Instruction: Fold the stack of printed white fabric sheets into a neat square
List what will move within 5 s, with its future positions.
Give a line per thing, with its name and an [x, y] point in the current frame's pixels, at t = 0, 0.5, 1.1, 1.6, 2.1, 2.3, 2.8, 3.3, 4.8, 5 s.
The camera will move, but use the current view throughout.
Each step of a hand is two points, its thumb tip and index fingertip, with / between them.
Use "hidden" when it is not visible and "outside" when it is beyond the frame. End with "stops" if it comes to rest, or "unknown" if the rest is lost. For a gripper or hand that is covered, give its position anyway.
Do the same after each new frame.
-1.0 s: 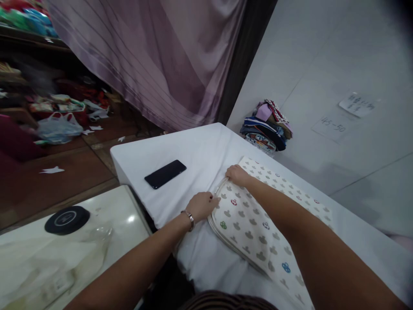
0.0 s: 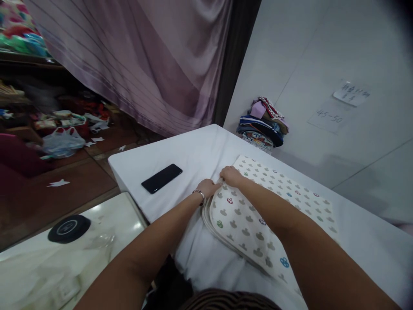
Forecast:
white mushroom-print fabric: [271, 212] [271, 212] [273, 212] [267, 207] [266, 204] [265, 205] [266, 205] [268, 205] [280, 214] [281, 215]
left hand: [221, 184]/[215, 190] [216, 185]/[213, 191] [214, 189]/[213, 188] [217, 185]/[214, 189] [217, 190]/[214, 192] [216, 186]/[214, 187] [218, 187]/[215, 188] [217, 187]/[215, 189] [214, 191]/[212, 186] [212, 194]/[210, 188]
right hand: [224, 178]/[222, 179] [225, 179]/[221, 179] [236, 184]/[241, 176] [272, 194]/[276, 187] [309, 214]/[313, 209] [311, 211]/[316, 207] [282, 179]/[285, 176] [253, 167]/[255, 161] outside/[345, 299] outside/[322, 284]

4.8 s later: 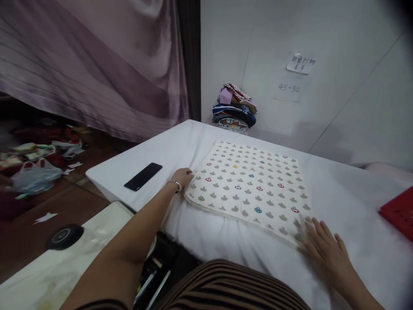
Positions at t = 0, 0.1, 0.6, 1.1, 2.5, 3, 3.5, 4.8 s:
left hand: [193, 176]/[191, 173] [191, 179]/[190, 175] [191, 183]/[189, 179] [190, 187]/[187, 182] unknown
right hand: [305, 244]/[302, 223] [288, 239]/[285, 218] [275, 243]/[268, 225] [207, 221]/[205, 201] [338, 249]/[329, 242] [322, 244]/[327, 253] [314, 244]/[324, 255] [333, 248]/[333, 238]

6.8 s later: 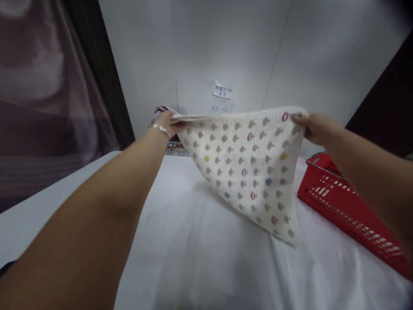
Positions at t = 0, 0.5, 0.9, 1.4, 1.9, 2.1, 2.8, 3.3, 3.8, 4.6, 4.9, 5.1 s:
white mushroom-print fabric: [248, 162] [221, 141] [216, 200] [220, 206] [223, 207] stops
right hand: [291, 117]/[291, 116] [295, 146]/[292, 143] [283, 233]/[277, 230] [283, 247]/[276, 241] [283, 247]/[276, 242] [284, 245]/[277, 242] [270, 262]/[263, 260] [268, 262]/[262, 261] [273, 263]/[267, 265] [274, 262]/[268, 261] [274, 256]/[271, 260] [275, 256]/[272, 259]

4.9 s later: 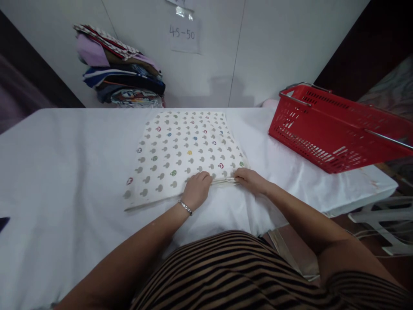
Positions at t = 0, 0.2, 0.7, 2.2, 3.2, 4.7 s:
left hand: [209, 182]/[212, 182] [212, 185]/[216, 187] [215, 186]/[216, 188] [206, 190]/[205, 191] [184, 193]/[187, 194] [186, 194]/[189, 193]
right hand: [237, 178]/[234, 181] [237, 178]/[235, 181] [236, 179]/[233, 181] [217, 189]/[213, 186] [209, 192]/[204, 185] [202, 187]/[198, 186]

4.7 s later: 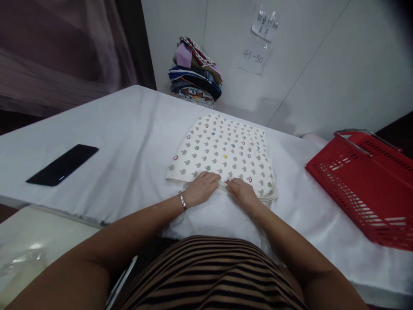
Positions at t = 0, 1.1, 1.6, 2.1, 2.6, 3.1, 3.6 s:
left hand: [216, 186]/[217, 188] [225, 189]/[224, 192] [217, 187]/[218, 187] [182, 178]/[184, 178] [172, 179]/[177, 180] [194, 181]/[194, 183] [194, 184]/[195, 185]
right hand: [230, 187]/[225, 185] [236, 193]/[230, 189] [225, 187]/[223, 187] [227, 187]/[224, 186] [219, 190]/[215, 183] [205, 185]/[203, 185] [205, 183]/[202, 181]

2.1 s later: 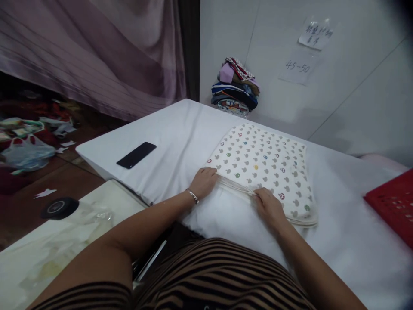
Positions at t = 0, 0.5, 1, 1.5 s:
left hand: [214, 179]/[216, 179] [206, 178]/[210, 180] [225, 184]/[224, 186] [224, 186]/[225, 188]
right hand: [256, 196]/[253, 195] [247, 198]/[244, 190] [234, 190]/[232, 189] [235, 188]/[232, 185]

